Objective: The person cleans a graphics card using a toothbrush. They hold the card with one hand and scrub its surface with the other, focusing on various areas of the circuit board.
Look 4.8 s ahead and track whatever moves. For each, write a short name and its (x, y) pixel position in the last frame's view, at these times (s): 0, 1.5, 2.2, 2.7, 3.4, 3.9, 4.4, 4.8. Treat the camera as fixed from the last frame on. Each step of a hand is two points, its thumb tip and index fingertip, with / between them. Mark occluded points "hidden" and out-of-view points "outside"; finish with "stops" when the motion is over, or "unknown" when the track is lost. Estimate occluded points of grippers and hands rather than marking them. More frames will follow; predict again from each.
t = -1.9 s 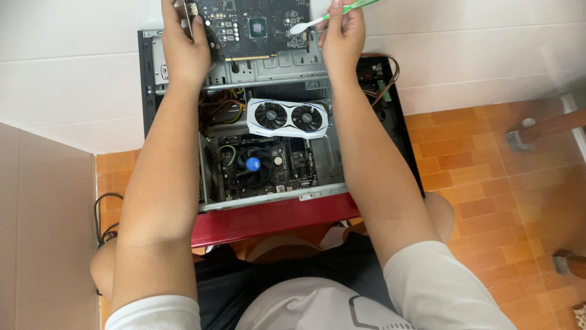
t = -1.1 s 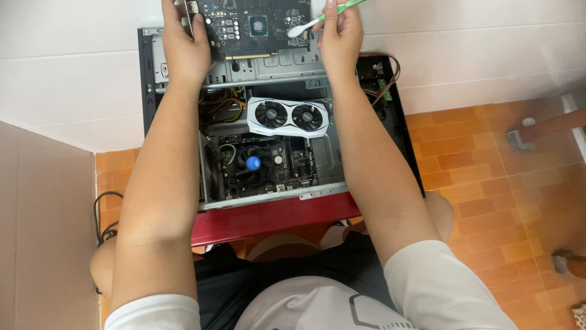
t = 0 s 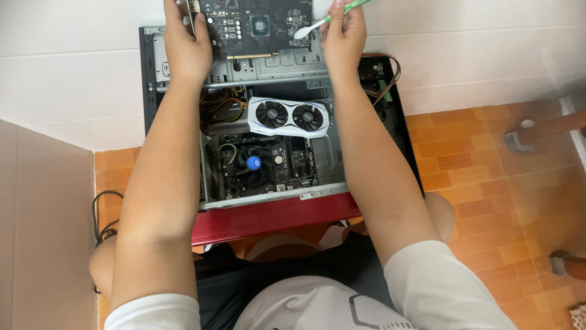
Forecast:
green and white toothbrush: (335, 15) (346, 16) (338, 17) (338, 16) (346, 14) (340, 15) (341, 16) (348, 8)
left hand: (197, 14)/outside (198, 15)/(191, 10) (198, 15)/(190, 9) (198, 14)/(191, 5) (198, 15)/(191, 9) stops
right hand: (341, 1)/(332, 13) (359, 3)/(347, 15) (346, 4)/(338, 16) (345, 3)/(338, 15) (355, 1)/(345, 15) (346, 5)/(338, 15) (350, 1)/(339, 15) outside/(341, 5)

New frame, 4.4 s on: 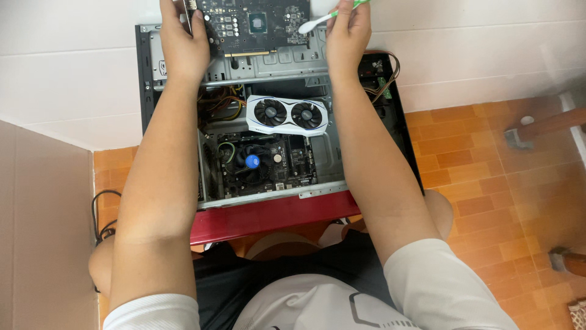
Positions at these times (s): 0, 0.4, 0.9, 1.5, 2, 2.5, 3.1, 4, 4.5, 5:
green and white toothbrush: (340, 12) (347, 4) (345, 6) (343, 4) (337, 6) (334, 6) (322, 10) (337, 7) (341, 7) (346, 8)
right hand: outside/(337, 12) outside/(339, 1) outside outside/(339, 3) outside outside/(327, 13) (316, 3)/(304, 8) (333, 0)/(322, 18) (337, 1)/(326, 10) outside/(340, 12)

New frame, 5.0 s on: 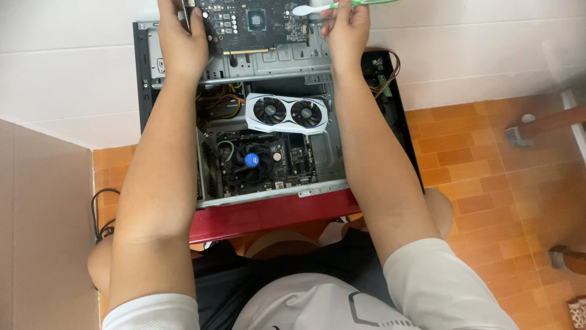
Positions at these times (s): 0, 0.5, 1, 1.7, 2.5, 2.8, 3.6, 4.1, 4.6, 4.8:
green and white toothbrush: (345, 5) (333, 6) (330, 7) (334, 6) (333, 8) (329, 9) (334, 9) stops
right hand: outside/(340, 8) outside/(328, 5) outside/(324, 3) outside/(328, 4) outside/(328, 8) outside/(325, 7) outside/(333, 6) outside/(326, 10) outside/(335, 8) outside/(330, 7)

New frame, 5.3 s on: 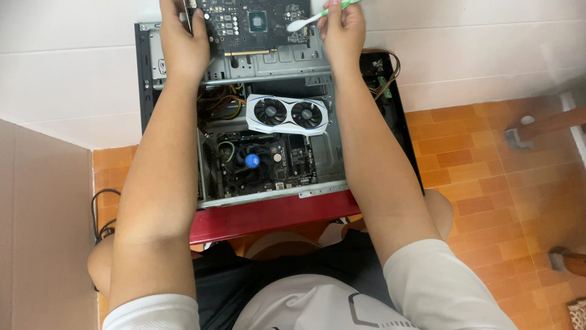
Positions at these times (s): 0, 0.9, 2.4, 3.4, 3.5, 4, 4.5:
black graphics card circuit board: (253, 20) (253, 20) (253, 20) (267, 69) (271, 79) (273, 94) (276, 67)
green and white toothbrush: (331, 10) (324, 12) (338, 17) (312, 32) (298, 37) (278, 33) (308, 16)
left hand: (197, 11)/(187, 7) (196, 11)/(188, 7) (195, 10)/(188, 6) (224, 27)/outside (230, 34)/(230, 7) (243, 43)/(247, 20) (224, 21)/(239, 20)
right hand: outside/(326, 8) outside/(317, 9) outside/(337, 11) (307, 3)/(309, 40) (291, 13)/(298, 45) (265, 58)/(282, 55) (284, 30)/(295, 9)

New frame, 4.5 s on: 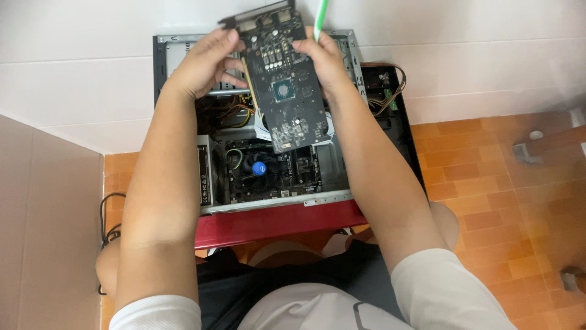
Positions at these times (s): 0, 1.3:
black graphics card circuit board: (285, 80) (269, 63)
green and white toothbrush: (317, 32) (345, 22)
right hand: (294, 45)/(304, 25) (314, 22)/(337, 34)

